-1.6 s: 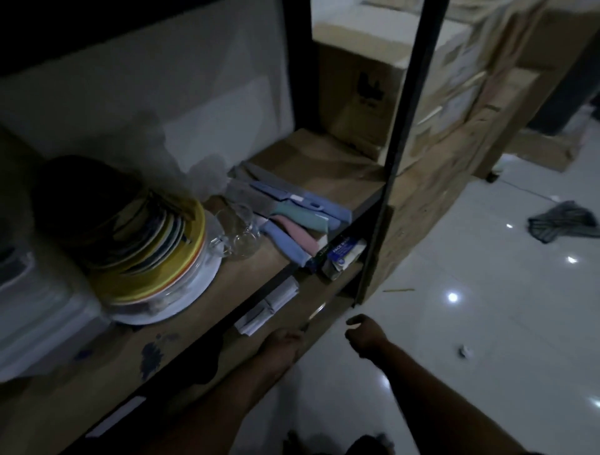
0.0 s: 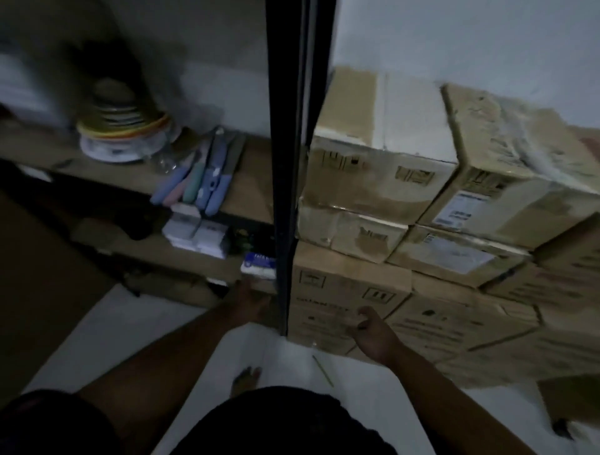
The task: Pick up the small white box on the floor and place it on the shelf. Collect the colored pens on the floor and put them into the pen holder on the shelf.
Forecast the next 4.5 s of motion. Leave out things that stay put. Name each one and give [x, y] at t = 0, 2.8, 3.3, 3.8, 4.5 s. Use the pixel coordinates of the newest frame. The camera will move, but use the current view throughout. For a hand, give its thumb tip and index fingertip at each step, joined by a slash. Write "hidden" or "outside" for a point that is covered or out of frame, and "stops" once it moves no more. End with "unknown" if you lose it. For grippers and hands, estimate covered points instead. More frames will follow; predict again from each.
yellow pencil: [322, 371] [252, 394] outside hidden hidden
left hand: [261, 307]/[260, 292] outside outside outside outside
right hand: [344, 325]/[357, 309] [249, 426]/[255, 420] outside outside outside

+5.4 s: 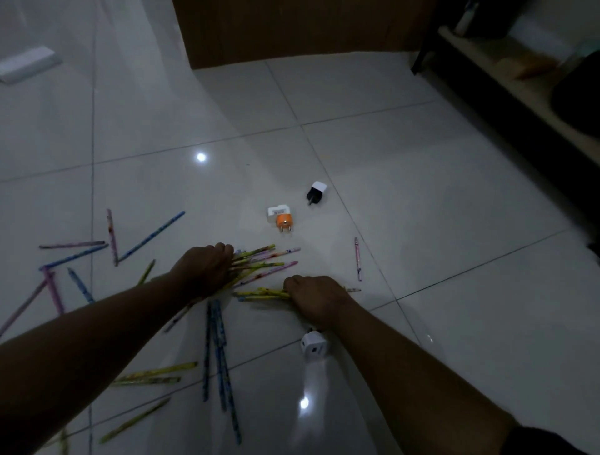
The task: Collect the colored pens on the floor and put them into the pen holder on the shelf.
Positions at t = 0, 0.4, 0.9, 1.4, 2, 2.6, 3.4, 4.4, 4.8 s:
bunch of yellow, pink and blue pencils: [228, 265] [221, 236] [327, 174] hidden hidden hidden outside outside outside
bunch of mostly yellow pencils: [292, 295] [356, 256] [556, 183] hidden hidden hidden hidden outside outside
left hand: [235, 265]/[217, 262] [228, 238]/[220, 230] [336, 176]/[334, 188] unknown
right hand: [299, 296]/[295, 287] [346, 251]/[351, 259] [455, 196]/[457, 218] unknown

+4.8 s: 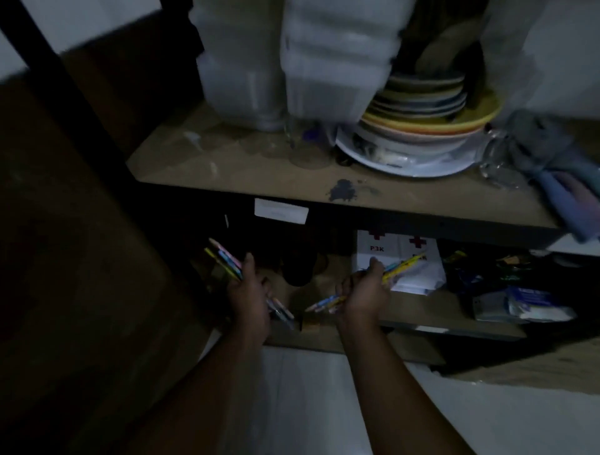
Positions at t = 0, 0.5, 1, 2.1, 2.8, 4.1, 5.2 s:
bunch of yellow, pink and blue pencils: [251, 283] [249, 250] [262, 237] [290, 253] [291, 254] [300, 259] [300, 259]
bunch of mostly yellow pencils: [366, 284] [354, 238] [322, 234] [304, 251] [307, 252] stops
left hand: [255, 256]/[256, 272] [249, 230]/[251, 244] [261, 215]/[265, 227] [276, 226]/[295, 228] [275, 241]/[285, 237] outside outside
right hand: [367, 261]/[363, 272] [356, 220]/[349, 220] [312, 217]/[311, 220] [313, 234]/[312, 220] [309, 248]/[329, 229] [255, 362]/[257, 346] outside

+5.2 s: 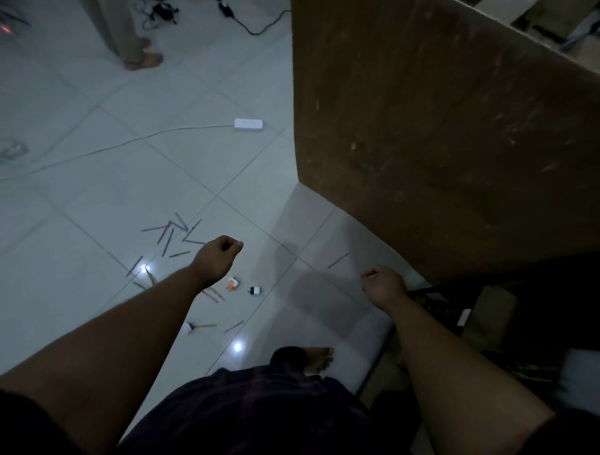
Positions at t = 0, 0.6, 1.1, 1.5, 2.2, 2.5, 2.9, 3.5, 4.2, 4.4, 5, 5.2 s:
bunch of blue and yellow pencils: hidden [170, 297] [170, 297] [170, 297] [170, 297] [170, 297] [170, 297] [170, 297] [170, 297] [170, 297] [179, 292] [181, 292]
left hand: [241, 242]/[237, 248] [82, 267]/[86, 272] [31, 216]/[37, 221] [28, 181]/[34, 184] outside outside outside/[7, 146] [56, 202]/[62, 200] [129, 254]/[133, 253] [153, 260]/[156, 259] [162, 255]/[164, 254] [163, 250]/[166, 249]
right hand: [364, 279]/[360, 281] [247, 281]/[246, 282] [210, 246]/[207, 247] [157, 258]/[151, 254] [8, 307]/[15, 298] outside outside [29, 278]/[37, 277] [138, 287]/[148, 291] [153, 302]/[162, 304] [170, 287]/[182, 292] [174, 289]/[182, 292]

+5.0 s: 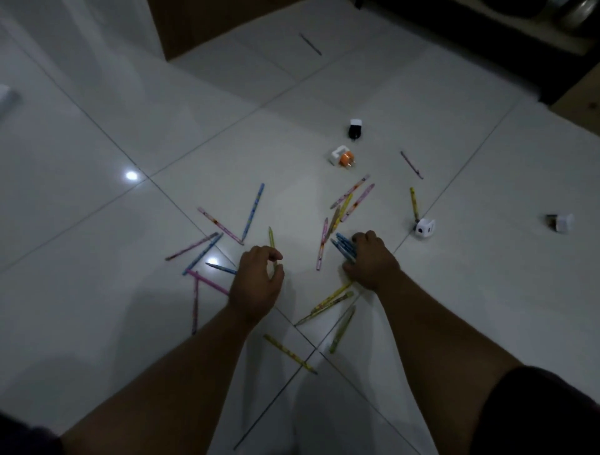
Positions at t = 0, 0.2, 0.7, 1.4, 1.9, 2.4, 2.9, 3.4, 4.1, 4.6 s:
bunch of blue and yellow pencils: [354, 252] [353, 251] [357, 253] [380, 296] [365, 298] [346, 283] [322, 280] [318, 279] [302, 312] [342, 283]
bunch of pink and blue pencils: [202, 267] [202, 267] [202, 267] [202, 267] [208, 267] [222, 284] [222, 295] [180, 313] [198, 257] [220, 238]
left hand: [278, 267]/[279, 258] [265, 270]/[265, 261] [250, 269]/[250, 262] [257, 260]/[255, 264] [249, 272]/[206, 237] [241, 303]/[231, 270] [233, 292]/[225, 291] [201, 341]/[202, 315] [207, 248]/[203, 252] [227, 226]/[231, 243]
right hand: [346, 267]/[357, 243] [349, 260]/[355, 245] [359, 250]/[362, 262] [339, 346]/[324, 292] [337, 311]/[338, 302] [325, 281]/[323, 267] [298, 280]/[302, 267] [299, 280]/[307, 271] [286, 333]/[293, 317] [317, 255]/[323, 269]

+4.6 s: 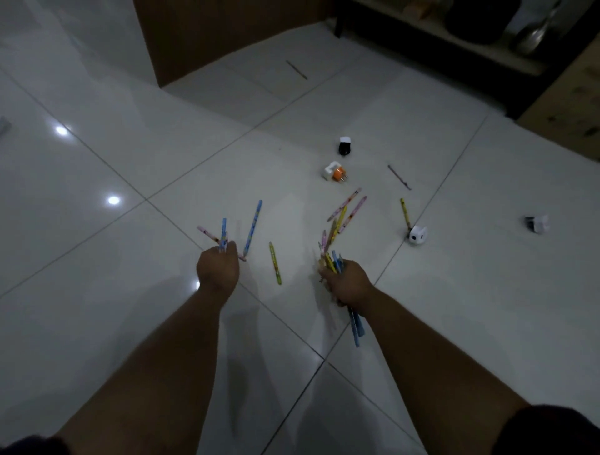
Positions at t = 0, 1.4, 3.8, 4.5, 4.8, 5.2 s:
bunch of blue and yellow pencils: [345, 293] hidden hidden outside outside outside
bunch of pink and blue pencils: [222, 255] hidden hidden outside outside outside

